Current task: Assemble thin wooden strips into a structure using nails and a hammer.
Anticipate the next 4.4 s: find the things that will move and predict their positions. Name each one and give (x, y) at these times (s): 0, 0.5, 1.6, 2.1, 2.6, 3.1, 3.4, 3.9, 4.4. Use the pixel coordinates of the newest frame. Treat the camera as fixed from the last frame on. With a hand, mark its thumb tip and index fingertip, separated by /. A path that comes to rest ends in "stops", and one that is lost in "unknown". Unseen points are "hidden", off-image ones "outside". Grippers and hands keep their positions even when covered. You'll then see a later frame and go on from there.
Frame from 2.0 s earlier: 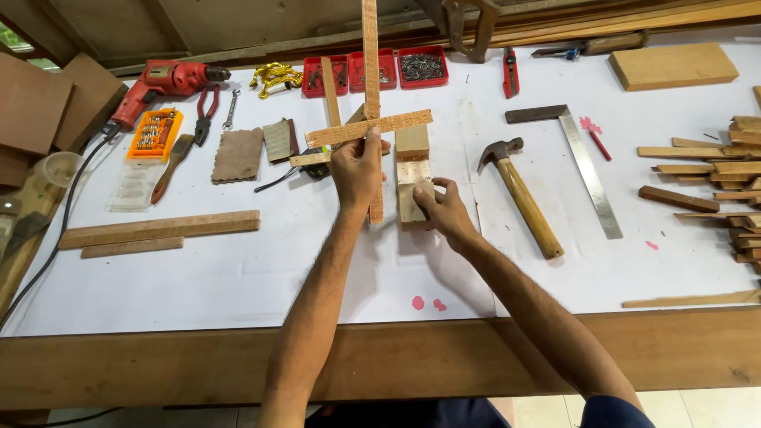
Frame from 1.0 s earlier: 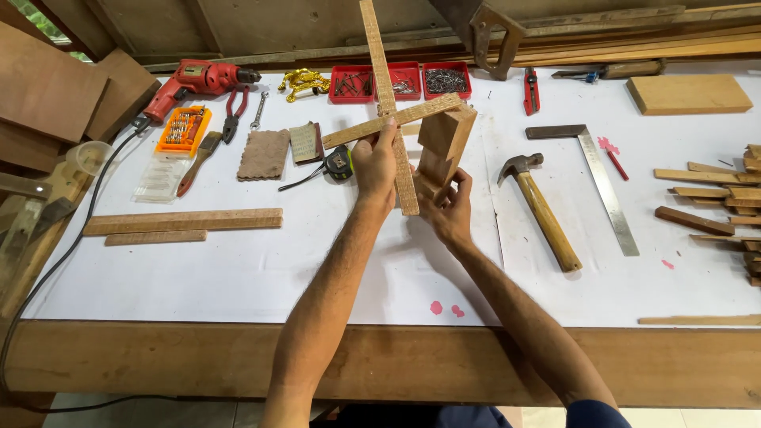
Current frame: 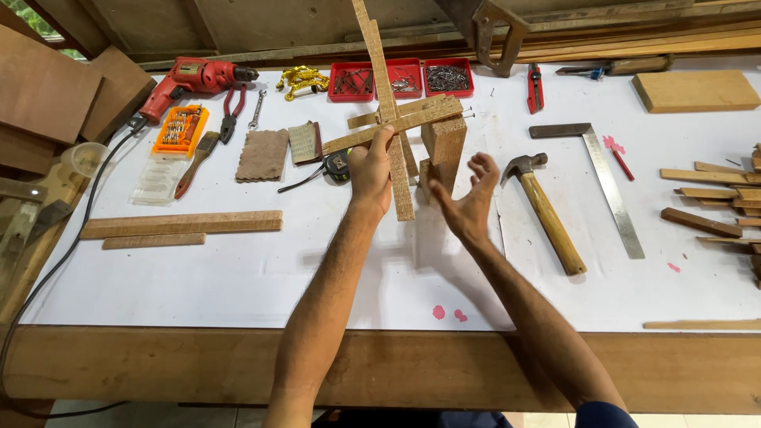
crossed wooden strip frame: (390, 122) (389, 118) (402, 107) (400, 89) (410, 124) stops
short wooden strip: (153, 241) (153, 241) (153, 241) (153, 241) (153, 241) (153, 241) (153, 241) (148, 252) (235, 268)
left hand: (387, 127)/(398, 129) (391, 122)/(399, 130) (380, 170)/(380, 170) (377, 164)/(376, 164) (378, 166)/(374, 162) (356, 179)/(351, 175) (272, 210)/(268, 206) (215, 245)/(210, 235) (300, 227)/(298, 216)
right hand: (429, 186)/(478, 156) (449, 131)/(460, 101) (446, 137)/(469, 97) (440, 123)/(455, 82) (437, 116)/(450, 77) (420, 126)/(433, 114) (327, 217)/(331, 209) (275, 248)/(276, 243) (341, 232)/(342, 228)

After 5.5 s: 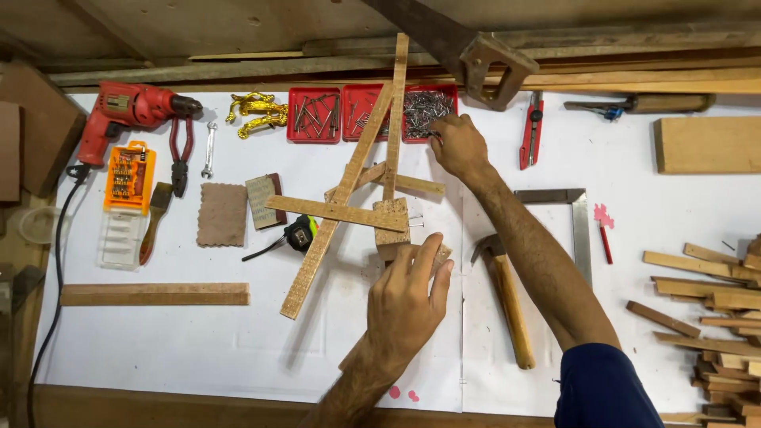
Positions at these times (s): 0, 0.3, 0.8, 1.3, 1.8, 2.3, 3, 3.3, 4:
short wooden strip: (398, 303) (368, 273) (339, 209) (344, 197) (358, 209) (319, 338) (314, 334) (310, 332) (305, 308)
left hand: (449, 264)/(438, 236) (423, 223)/(408, 196) (403, 149)/(400, 128) (402, 156)/(402, 138) (405, 180)/(393, 150) (378, 273)/(362, 255) (380, 270)/(366, 254) (373, 285)/(353, 254) (358, 289)/(345, 259)
right hand: (433, 141)/(432, 130) (421, 156)/(425, 150) (425, 152)/(423, 146) (434, 145)/(430, 140) (430, 151)/(426, 148) (394, 244)/(388, 234) (379, 256)/(371, 244) (384, 259)/(370, 247) (384, 259)/(379, 246)

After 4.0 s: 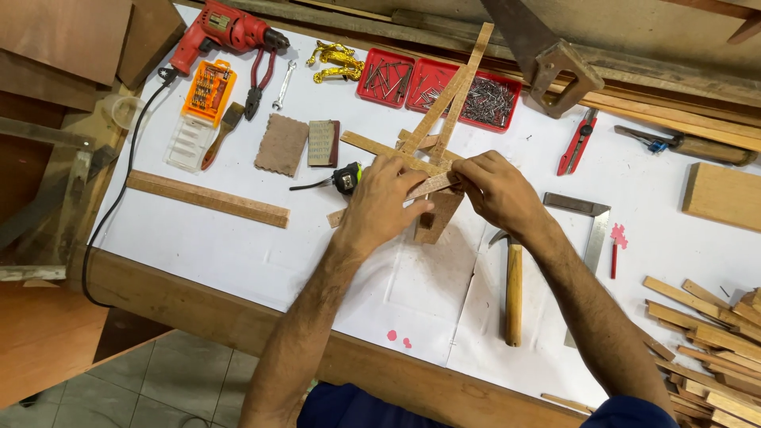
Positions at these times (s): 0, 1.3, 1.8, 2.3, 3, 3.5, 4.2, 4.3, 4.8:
left hand: (428, 203)/(421, 174) (383, 197)/(384, 182) (384, 197)/(382, 176) (454, 184)/(450, 171) (458, 175)/(453, 164) stops
right hand: (456, 182)/(456, 169) (459, 179)/(453, 168) (461, 196)/(451, 167) (460, 195)/(454, 163) (519, 202)/(517, 198) (507, 148)/(512, 151) (502, 154)/(498, 147) (495, 160)/(489, 150) (469, 156)/(469, 147)

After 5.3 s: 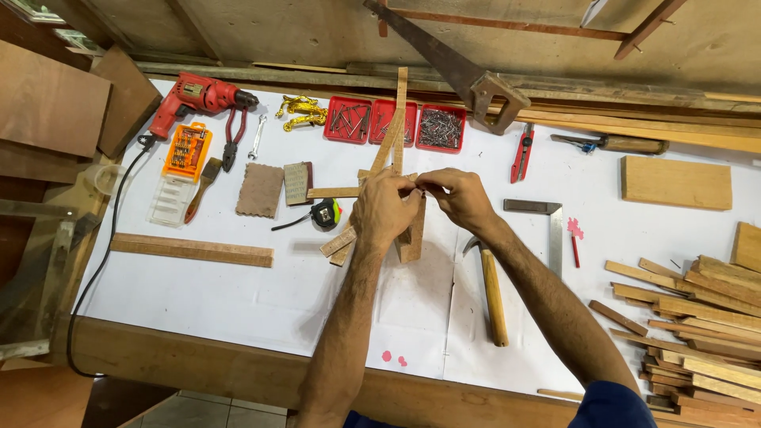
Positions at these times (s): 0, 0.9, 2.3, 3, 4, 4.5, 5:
claw hammer: (492, 290) (495, 288) (506, 190) (507, 196) (503, 190) (508, 199) (480, 204)
right hand: (422, 189)/(417, 179) (476, 245)/(484, 240) (466, 175)/(463, 174) (466, 179)/(466, 174) (467, 167)/(464, 163) (464, 181)/(463, 173) (445, 204)/(464, 192)

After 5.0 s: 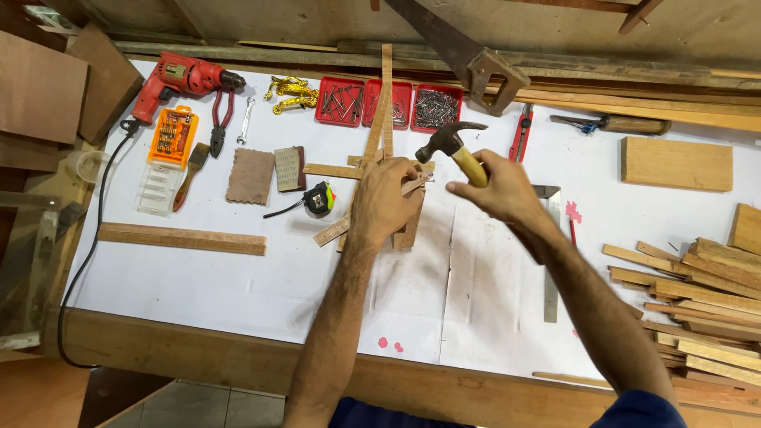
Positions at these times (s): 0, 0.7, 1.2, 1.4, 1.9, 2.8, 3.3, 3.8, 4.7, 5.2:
crossed wooden strip frame: (371, 159) (354, 169) (363, 160) (361, 162) (355, 169) (370, 174) (373, 175) (372, 182) (373, 182) (371, 192)
short wooden strip: (371, 209) (352, 213) (358, 209) (358, 210) (364, 209) (379, 208) (371, 218) (370, 223) (375, 222) (368, 217)
claw hammer: (485, 188) (432, 207) (437, 211) (440, 214) (436, 219) (447, 221) (502, 231) (506, 236) (474, 220) (446, 240)
left hand: (420, 190)/(417, 176) (400, 204)/(400, 183) (401, 194)/(381, 172) (411, 202)/(388, 189) (399, 208)/(376, 196) (419, 203)/(395, 195) (424, 205)/(401, 199) (426, 212)/(397, 203) (420, 213)/(400, 203) (393, 256)/(375, 205)
right hand: (448, 188)/(468, 176) (403, 214)/(415, 177) (406, 216)/(421, 180) (405, 216)/(421, 180) (407, 224)/(419, 188) (413, 223)/(430, 195) (469, 216)/(471, 201) (470, 215)/(472, 204) (454, 205)/(458, 181) (421, 212)/(412, 195)

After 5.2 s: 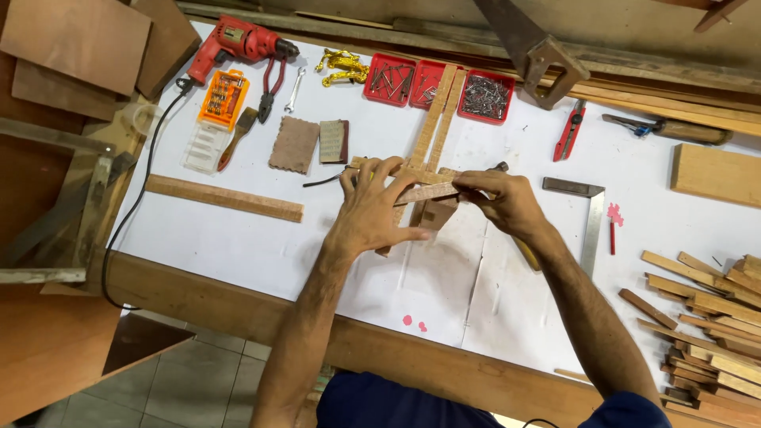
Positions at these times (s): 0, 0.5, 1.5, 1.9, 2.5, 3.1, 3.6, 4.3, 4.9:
crossed wooden strip frame: (416, 170) (408, 178) (416, 180) (410, 173) (446, 141) (471, 148) (468, 159) (467, 163) (473, 164)
notched wooden block: (438, 209) (438, 209) (438, 209) (438, 209) (434, 218) (435, 225) stops
short wooden strip: (407, 196) (404, 213) (415, 218) (425, 207) (467, 179) (480, 191) (477, 201) stops
left hand: (430, 238)/(417, 184) (386, 265)/(372, 214) (375, 228)/(382, 241) (373, 226)/(382, 235) (415, 199)/(426, 203) (433, 204)/(429, 195) (431, 212)/(423, 197) (431, 218)/(426, 197) (428, 233)/(421, 209)
right hand: (462, 195)/(454, 177) (458, 196)/(450, 181) (464, 204)/(452, 190) (449, 221)/(457, 179) (447, 216)/(454, 190) (443, 221)/(458, 200) (446, 225)/(454, 209) (450, 217)/(431, 200) (452, 224)/(435, 201)

